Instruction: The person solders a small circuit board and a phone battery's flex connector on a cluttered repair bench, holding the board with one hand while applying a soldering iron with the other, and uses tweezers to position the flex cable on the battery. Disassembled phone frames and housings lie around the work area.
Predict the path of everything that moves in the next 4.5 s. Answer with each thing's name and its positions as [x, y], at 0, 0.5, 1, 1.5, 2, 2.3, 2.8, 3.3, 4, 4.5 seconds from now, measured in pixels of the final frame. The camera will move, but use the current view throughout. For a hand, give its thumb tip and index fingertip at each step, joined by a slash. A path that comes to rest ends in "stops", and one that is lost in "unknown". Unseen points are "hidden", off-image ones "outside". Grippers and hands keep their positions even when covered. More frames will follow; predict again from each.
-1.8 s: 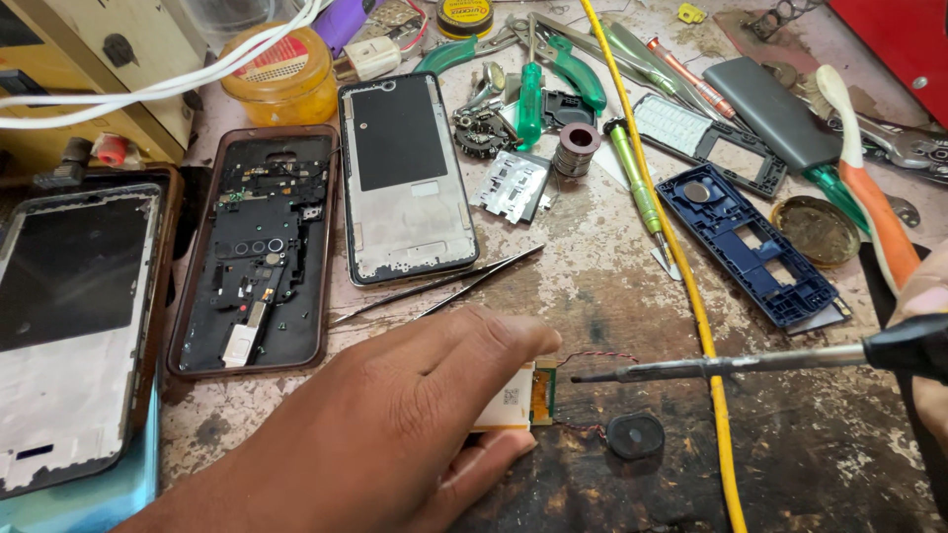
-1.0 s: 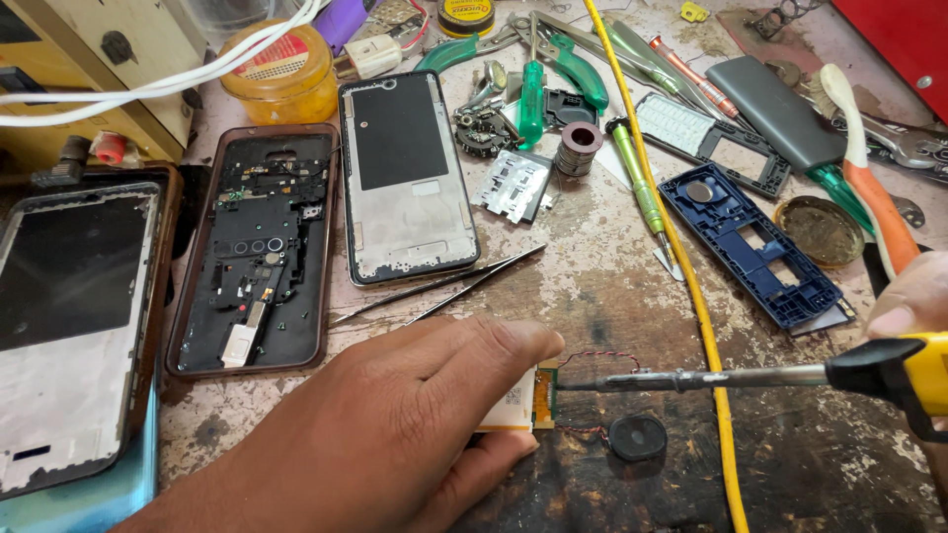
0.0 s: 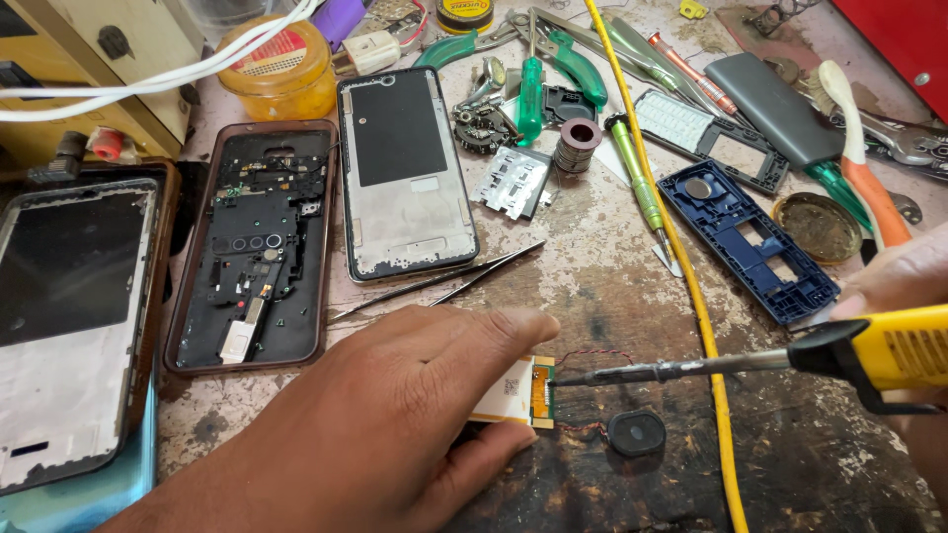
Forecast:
yellow soldering iron: [856, 352] [850, 350] [837, 330] [827, 298] [829, 296] [824, 299] [813, 295] [809, 293] [835, 288] [845, 267]
white battery module with orange flex cable: [505, 394] [509, 395] [508, 393] [509, 389] [510, 388] [514, 391] [513, 394] [508, 390] [503, 387] [481, 388]
left hand: [519, 446]/[540, 320] [522, 446]/[548, 318] [525, 443]/[549, 314] [526, 434]/[555, 301] [528, 437]/[557, 306] [527, 435]/[555, 332] [531, 438]/[538, 369] [530, 436]/[538, 366] [517, 434]/[537, 341] [504, 295]/[482, 251]
right hand: [819, 307]/[805, 341] [854, 278]/[836, 304] outside/[891, 268] [947, 225]/[917, 265] outside/[928, 263] outside/[925, 260] [925, 214]/[909, 262] [925, 206]/[906, 258] [936, 214]/[907, 252] outside/[939, 224]

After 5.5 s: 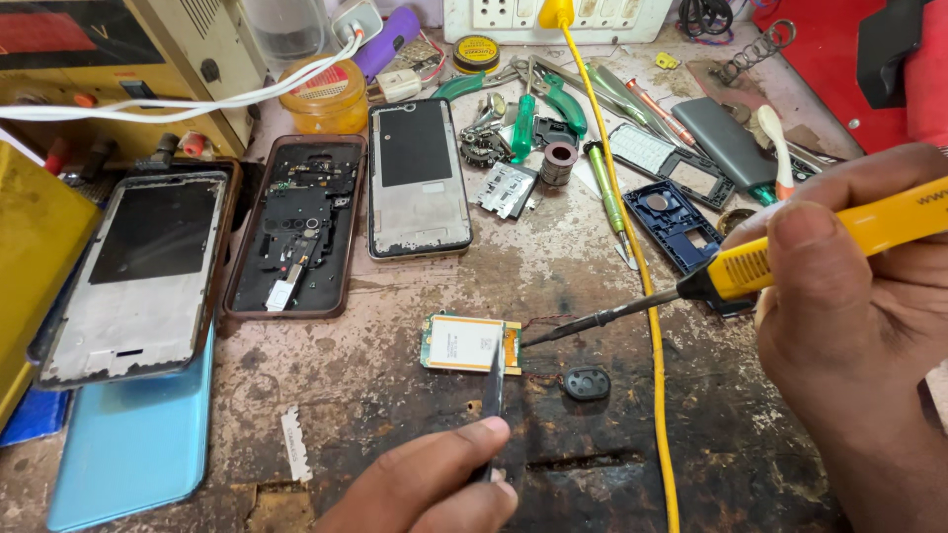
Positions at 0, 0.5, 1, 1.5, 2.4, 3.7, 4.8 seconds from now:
yellow soldering iron: [726, 274] [720, 272] [713, 269] [712, 267] [709, 258] [715, 258] [719, 257]
metal tweezers: [492, 407] [504, 416] [499, 413] [508, 413] [501, 411] [511, 411] [513, 409]
left hand: [488, 513]/[501, 455] [499, 509]/[516, 505] [499, 507]/[511, 486] [520, 500]/[521, 479] [515, 494]/[516, 477] [529, 486]/[524, 486] [529, 484]/[522, 487]
right hand: [801, 223]/[820, 231] [787, 221]/[808, 233] [774, 215]/[789, 235] [773, 212]/[790, 230] [771, 202]/[778, 216] [778, 207]/[784, 230] [786, 199]/[797, 232]

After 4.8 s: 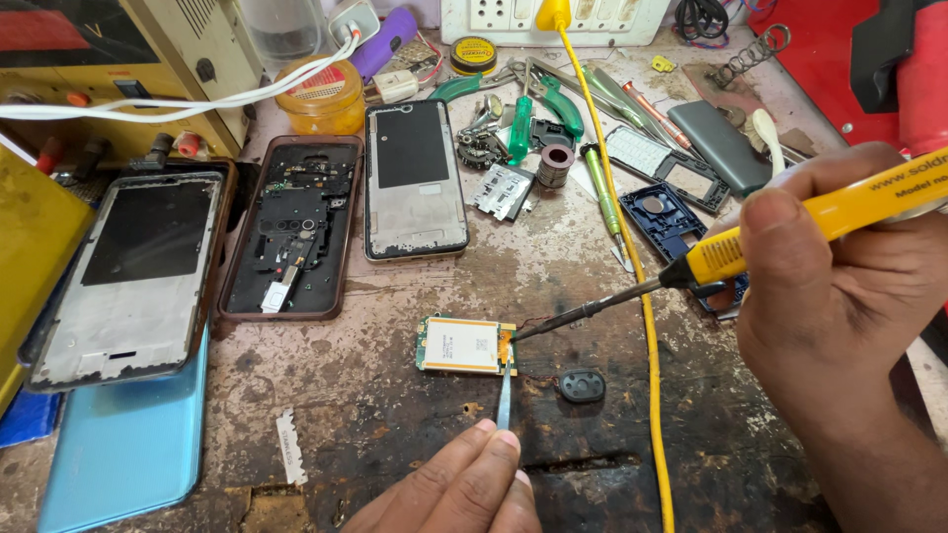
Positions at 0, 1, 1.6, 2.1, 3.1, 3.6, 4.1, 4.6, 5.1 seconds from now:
left hand: [519, 485]/[511, 487] [520, 479]/[514, 489] [508, 494]/[505, 483] [508, 497]/[508, 485] [504, 498]/[504, 484] stops

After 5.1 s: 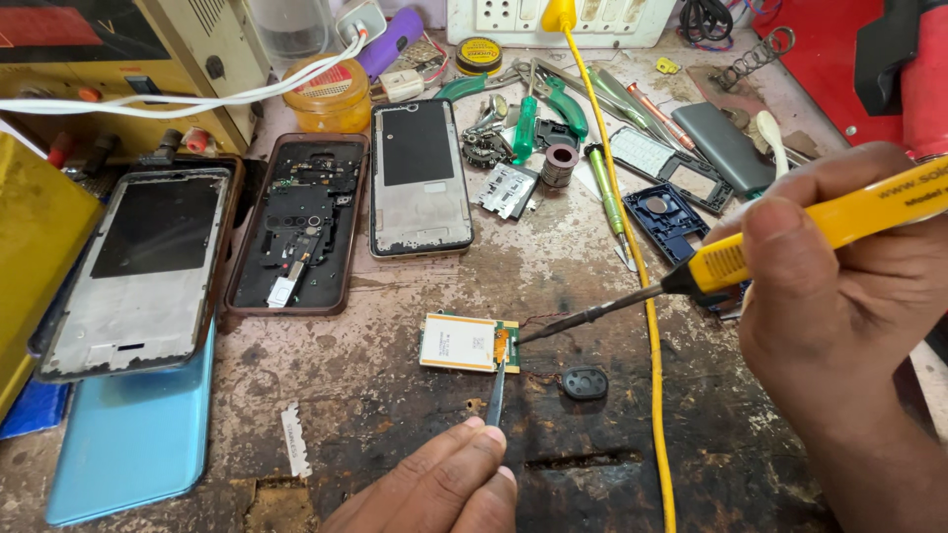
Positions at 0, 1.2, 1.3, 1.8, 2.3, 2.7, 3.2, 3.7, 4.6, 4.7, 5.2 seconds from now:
yellow soldering iron: [708, 268] [756, 244] [757, 241] [809, 194] outside outside [819, 177] [720, 198] [715, 203] stops
metal tweezers: [493, 409] [313, 439] [249, 412] [333, 345] [378, 310] [401, 291] [489, 245] [493, 256] [498, 253] stops
white battery module with orange flex cable: [458, 342] [467, 346] [467, 346] [467, 346] [491, 343] [480, 312] [504, 290] [506, 289] [502, 273] stops
left hand: [501, 501]/[502, 479] [378, 371]/[299, 315] [305, 353]/[196, 288] [454, 397]/[439, 318] [466, 369]/[464, 336] [463, 297]/[458, 287] [515, 263]/[498, 259] [511, 272]/[494, 272] [516, 286]/[506, 258] [515, 286]/[503, 261] [514, 289]/[499, 268]
right hand: [779, 217]/[786, 232] [845, 210]/[842, 222] [850, 207]/[842, 221] [921, 186]/[864, 199] outside outside [935, 107]/[894, 139] [786, 124]/[774, 158] [777, 137]/[773, 169] stops

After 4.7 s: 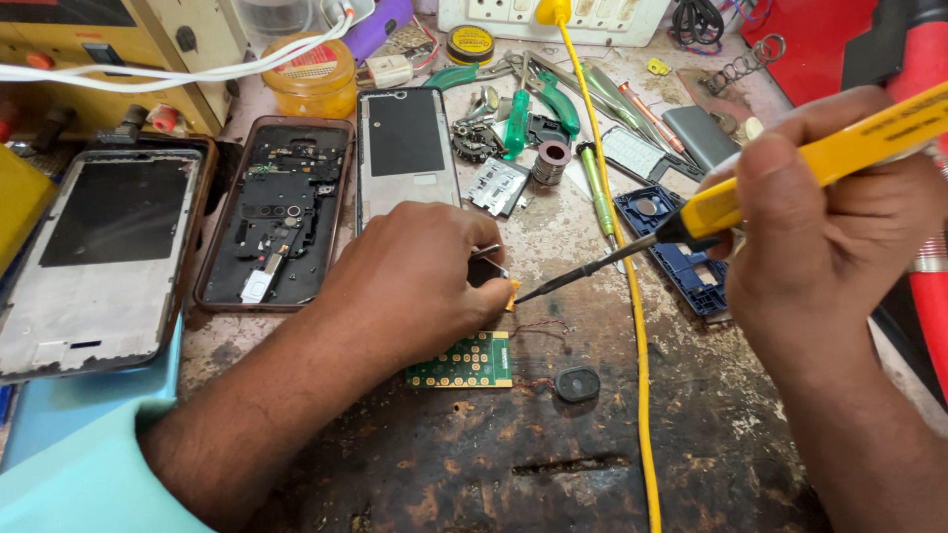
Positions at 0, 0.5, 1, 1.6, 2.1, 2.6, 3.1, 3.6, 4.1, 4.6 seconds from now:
yellow soldering iron: [702, 213] [699, 212] [693, 215] [701, 210] [699, 210] [694, 212] [688, 213] [692, 211] [774, 170] [765, 178]
metal tweezers: [483, 252] [479, 249] [477, 251] [476, 249] [476, 248] [475, 248] [475, 247] [476, 249] [444, 256] hidden
white battery module with orange flex cable: [490, 277] [488, 276] [488, 276] [485, 275] [485, 275] [485, 276] [485, 275] [486, 275] [483, 281] [479, 360]
left hand: [501, 289]/[489, 263] [500, 292]/[485, 270] [499, 292]/[483, 274] [496, 290]/[483, 270] [495, 290]/[483, 271] [494, 289]/[482, 273] [496, 288]/[483, 271] [495, 289]/[481, 274] [500, 260]/[464, 253] [476, 389]/[479, 336]
right hand: [769, 157]/[759, 185] [767, 156]/[764, 180] [757, 161]/[755, 178] [762, 156]/[755, 182] [758, 150]/[754, 173] [751, 161]/[751, 182] [748, 155]/[748, 176] [758, 157]/[756, 177] [869, 145]/[841, 152] [851, 146]/[831, 147]

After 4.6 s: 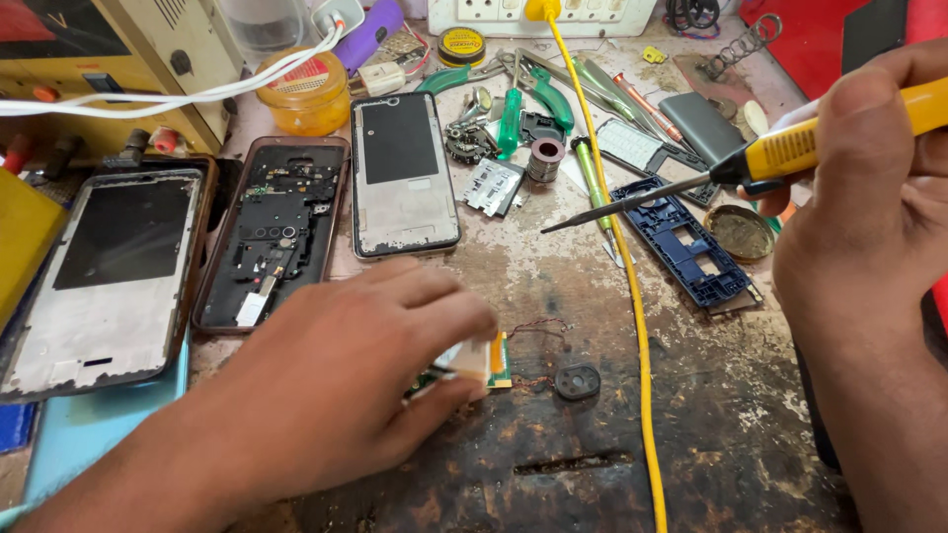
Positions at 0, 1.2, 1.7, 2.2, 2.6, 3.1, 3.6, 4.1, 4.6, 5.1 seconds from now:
yellow soldering iron: [766, 158] [763, 175] [761, 175] [762, 177] [766, 180] [774, 171] [850, 108] [816, 81] [845, 69] [796, 82]
left hand: [478, 388]/[479, 335] [485, 407]/[485, 355] [480, 409]/[485, 359] [479, 408]/[481, 359] [481, 406]/[481, 359] [475, 405]/[477, 361] [475, 394]/[483, 343] [480, 388]/[485, 340] [421, 287]/[426, 244] [597, 297]/[627, 282]
right hand: [854, 120]/[835, 122] [840, 151]/[813, 147] [843, 150]/[806, 154] [845, 146]/[799, 158] [851, 155]/[794, 168] [900, 178]/[823, 179] outside/[896, 107] [912, 90]/[866, 71] [873, 155]/[896, 71] [749, 133]/[772, 79]

